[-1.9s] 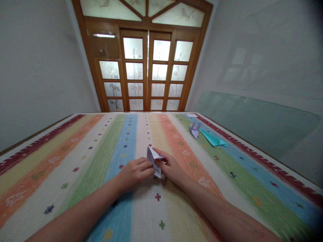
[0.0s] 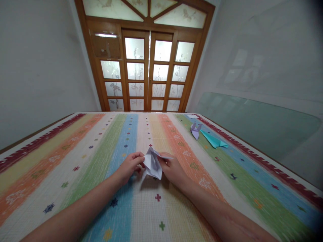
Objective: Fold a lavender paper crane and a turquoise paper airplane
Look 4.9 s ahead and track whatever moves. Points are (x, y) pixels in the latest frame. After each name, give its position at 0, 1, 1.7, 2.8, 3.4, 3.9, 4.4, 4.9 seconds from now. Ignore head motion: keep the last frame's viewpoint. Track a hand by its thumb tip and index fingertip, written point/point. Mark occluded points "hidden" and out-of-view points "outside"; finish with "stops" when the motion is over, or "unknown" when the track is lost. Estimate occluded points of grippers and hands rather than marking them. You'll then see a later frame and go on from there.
left hand: (147, 158)/(144, 163) (148, 163)/(146, 166) (148, 166)/(145, 169) (147, 166)/(143, 168) (147, 165)/(144, 167) (146, 163)/(144, 166) (144, 162)/(141, 165) (147, 164)/(146, 167)
right hand: (157, 157)/(154, 162) (158, 155)/(157, 164) (154, 160)/(151, 151) (157, 154)/(151, 151) (158, 154)/(155, 159) (163, 157)/(156, 157) (157, 163)/(153, 158) (157, 160)/(155, 160)

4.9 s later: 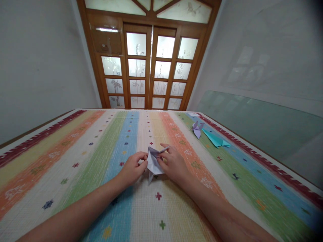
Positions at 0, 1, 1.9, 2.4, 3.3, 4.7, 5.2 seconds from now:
pale lavender paper crane: (154, 162) (152, 170) (155, 168) (157, 166) (155, 163) (153, 161) (153, 159)
left hand: (148, 162)/(148, 165) (144, 151)/(154, 154) (143, 150)/(157, 160) (145, 152)/(152, 162) (147, 152)/(148, 158) (148, 156)/(142, 159) (147, 155)/(141, 158)
right hand: (159, 158)/(156, 158) (154, 166)/(151, 166) (158, 161)/(158, 164) (160, 156)/(161, 162) (160, 156)/(161, 162) (161, 153)/(160, 157) (164, 152)/(162, 155)

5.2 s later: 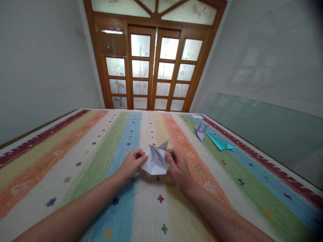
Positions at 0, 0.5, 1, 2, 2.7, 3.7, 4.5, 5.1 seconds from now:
pale lavender paper crane: (156, 161) (155, 161) (154, 160) (150, 157) (153, 154) (153, 156) (153, 162) (150, 166)
left hand: (149, 156)/(144, 159) (149, 157)/(143, 160) (146, 155)/(140, 158) (144, 150)/(141, 155) (144, 156)/(148, 149) (146, 160)/(148, 161) (149, 161)/(150, 163) (142, 152)/(143, 153)
right hand: (167, 154)/(165, 157) (165, 154)/(164, 159) (165, 153)/(164, 159) (153, 173)/(156, 146) (155, 166)/(158, 146) (157, 166)/(157, 147) (159, 161)/(155, 154) (159, 163)/(155, 152)

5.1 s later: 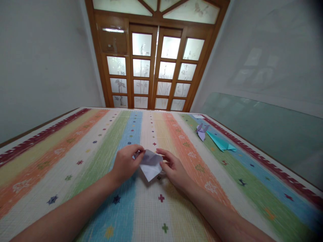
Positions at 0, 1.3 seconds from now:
pale lavender paper crane: (151, 165) (159, 165)
left hand: (143, 152)/(144, 152) (147, 161)/(153, 159)
right hand: (160, 163)/(156, 151) (164, 155)/(161, 161)

